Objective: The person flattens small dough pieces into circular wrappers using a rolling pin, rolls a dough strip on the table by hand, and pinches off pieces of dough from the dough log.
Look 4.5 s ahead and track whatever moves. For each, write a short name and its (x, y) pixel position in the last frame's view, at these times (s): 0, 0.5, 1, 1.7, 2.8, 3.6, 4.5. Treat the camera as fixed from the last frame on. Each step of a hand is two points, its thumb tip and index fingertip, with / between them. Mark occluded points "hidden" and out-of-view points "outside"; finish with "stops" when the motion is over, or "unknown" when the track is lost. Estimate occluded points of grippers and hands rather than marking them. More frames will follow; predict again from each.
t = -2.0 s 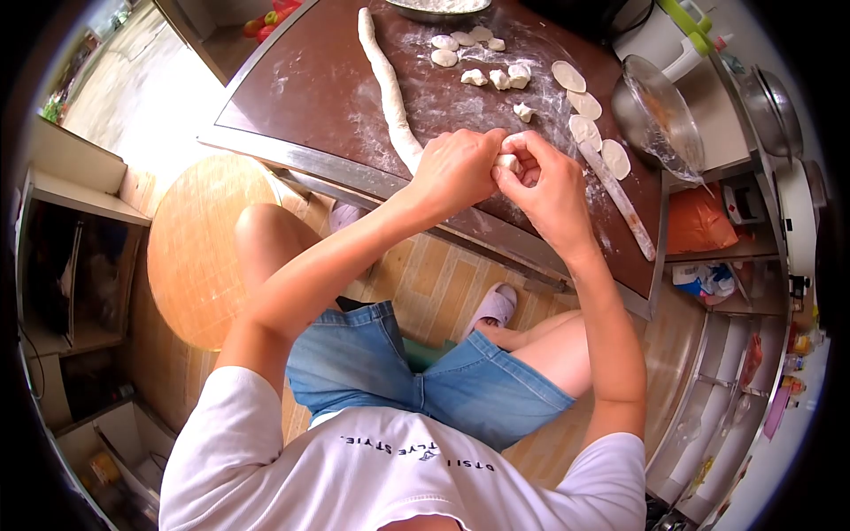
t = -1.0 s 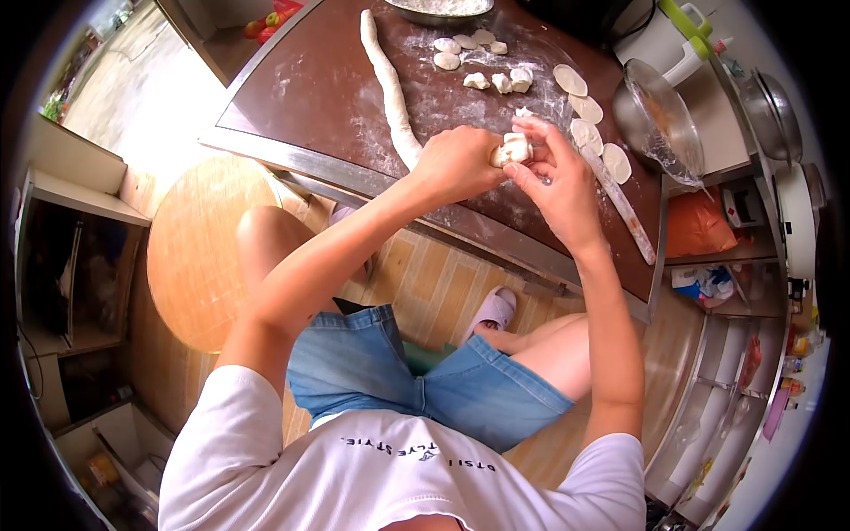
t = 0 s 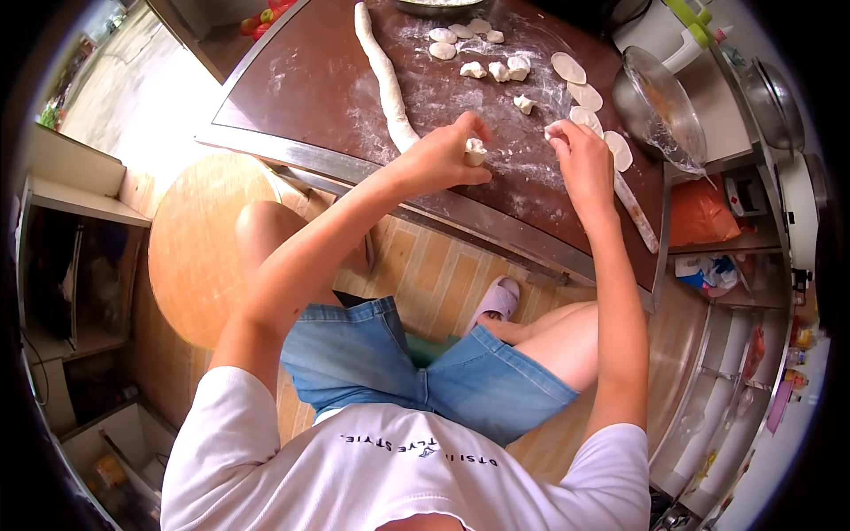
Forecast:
long dough log: (394, 113) (390, 86) (390, 86) (373, 65) (385, 86) (394, 125) (398, 125)
small dough piece: (551, 131) (571, 144) stops
left hand: (485, 172)/(479, 144) (485, 65)/(487, 96) (386, 62)/(397, 66) (371, 51)/(415, 43) (397, 45)/(433, 40) (411, 152)/(420, 125) (511, 156)/(504, 141)
right hand: (548, 137)/(556, 129) (513, 29)/(504, 37) (421, 4)/(429, 5) (381, 63)/(388, 40) (412, 92)/(422, 54) (520, 184)/(527, 164) (518, 155)/(525, 139)

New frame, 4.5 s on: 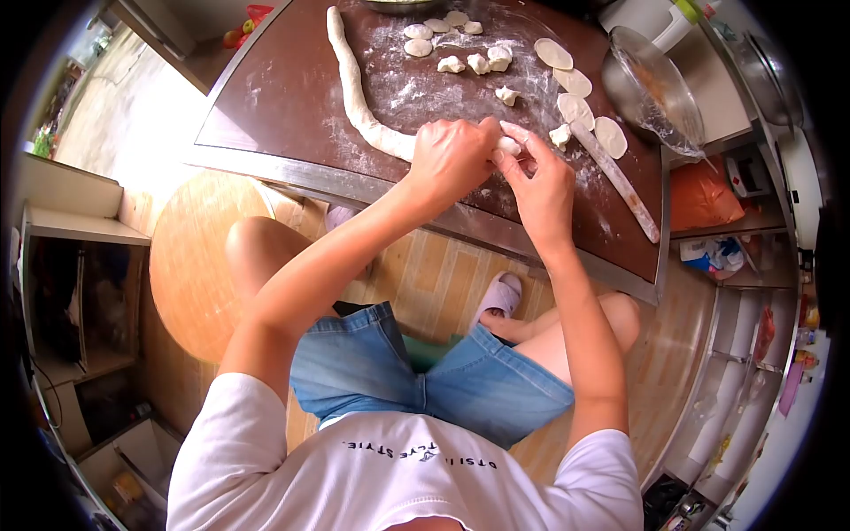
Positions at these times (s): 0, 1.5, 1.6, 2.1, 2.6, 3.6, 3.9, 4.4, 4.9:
long dough log: (375, 130) (367, 122) (370, 123) (363, 126) (384, 128) (379, 127) (382, 128) (390, 141) (383, 137)
small dough piece: (509, 145) (549, 119) stops
small dough piece: hidden (484, 140) (487, 145) (443, 92) stops
small dough piece: hidden hidden hidden hidden (500, 154) (487, 119) stops
small dough piece: hidden hidden hidden hidden hidden hidden (493, 160) (491, 166) (535, 165)
left hand: (492, 153)/(484, 138) (474, 148)/(464, 137) (472, 151)/(465, 133) (455, 166)/(453, 119) (484, 174)/(475, 147) (466, 172)/(469, 118) (479, 184)/(470, 158) (479, 175)/(469, 162) (464, 182)/(469, 133)
right hand: (497, 152)/(505, 134) (474, 148)/(482, 131) (479, 148)/(486, 133) (462, 142)/(463, 117) (483, 168)/(490, 143) (459, 163)/(460, 140) (475, 171)/(480, 145) (472, 185)/(474, 169) (456, 174)/(459, 154)

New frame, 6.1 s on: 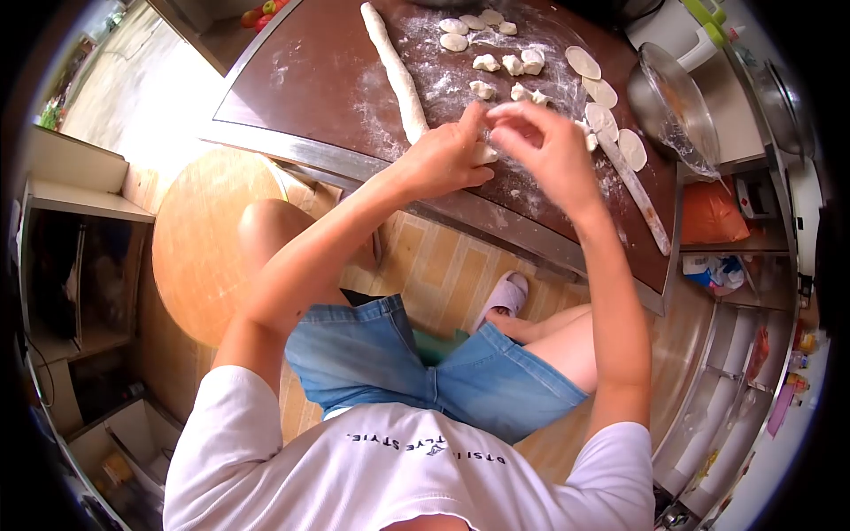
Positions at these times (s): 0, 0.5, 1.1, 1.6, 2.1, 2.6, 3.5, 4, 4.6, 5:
long dough log: (413, 122) (410, 132) (412, 140) (411, 138) (409, 135) (411, 139) (425, 133) (424, 135) (422, 134) (419, 155)
small dough piece: hidden (542, 166) (530, 160) (575, 135) stops
small dough piece: hidden hidden hidden hidden (521, 158) (526, 101) (484, 102) stops
small dough piece: hidden hidden hidden hidden hidden hidden (536, 161) (569, 126) hidden hidden
left hand: (486, 171)/(485, 125) (509, 189)/(505, 157) (508, 155)/(499, 146) (505, 178)/(510, 127) (513, 174)/(502, 154) (517, 180)/(498, 154) (514, 172)/(513, 147) (514, 185)/(509, 146) (505, 193)/(498, 166) (517, 178)/(509, 155)
right hand: (496, 134)/(496, 118) (532, 180)/(534, 158) (514, 163)/(520, 150) (524, 154)/(524, 125) (512, 169)/(520, 144) (520, 117)/(514, 98) (521, 172)/(531, 149) (557, 139)/(563, 123) (527, 183)/(529, 158) (525, 175)/(527, 151)

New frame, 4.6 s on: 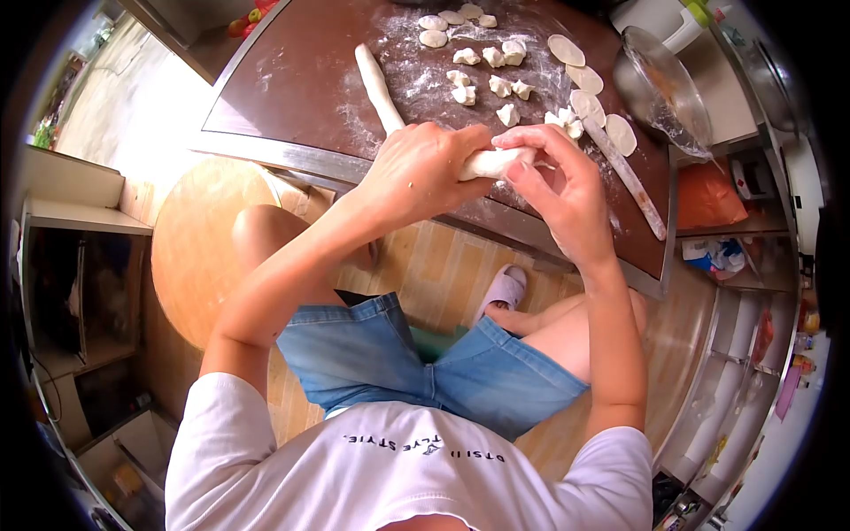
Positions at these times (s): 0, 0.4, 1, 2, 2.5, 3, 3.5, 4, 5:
long dough log: (397, 130) (398, 151) (400, 150) (401, 152) (396, 145) (374, 113) (415, 119) (435, 141) (346, 130)
small dough piece: (521, 159) (514, 155) (597, 173) (613, 179) stops
small dough piece: hidden hidden hidden (509, 161) (560, 181) (602, 200) stops
left hand: (485, 183)/(476, 156) (499, 168)/(490, 146) (494, 182)/(500, 137) (491, 170)/(483, 155) (484, 174)/(483, 138) outside (447, 58)/(445, 15) (418, 149)/(431, 115) (429, 132)/(424, 117)
right hand: (503, 171)/(505, 145) (504, 164)/(505, 140) (573, 167)/(578, 142) (496, 169)/(500, 149) (573, 165)/(578, 138) (406, 60)/(388, 16) outside (545, 110)/(528, 94) (426, 128)/(435, 117)

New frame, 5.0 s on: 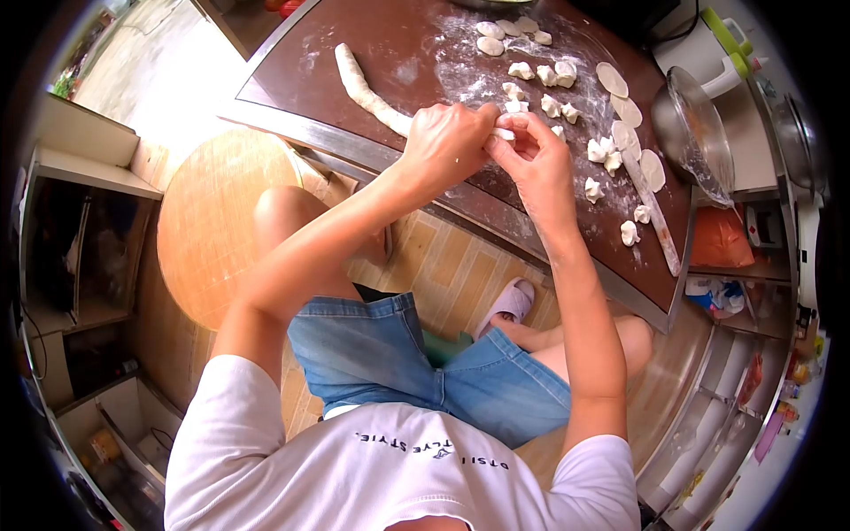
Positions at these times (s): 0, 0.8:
small dough piece: (503, 134) (466, 69)
left hand: (484, 141)/(482, 126) (468, 154)/(477, 97)
right hand: (488, 138)/(496, 129) (458, 148)/(466, 125)

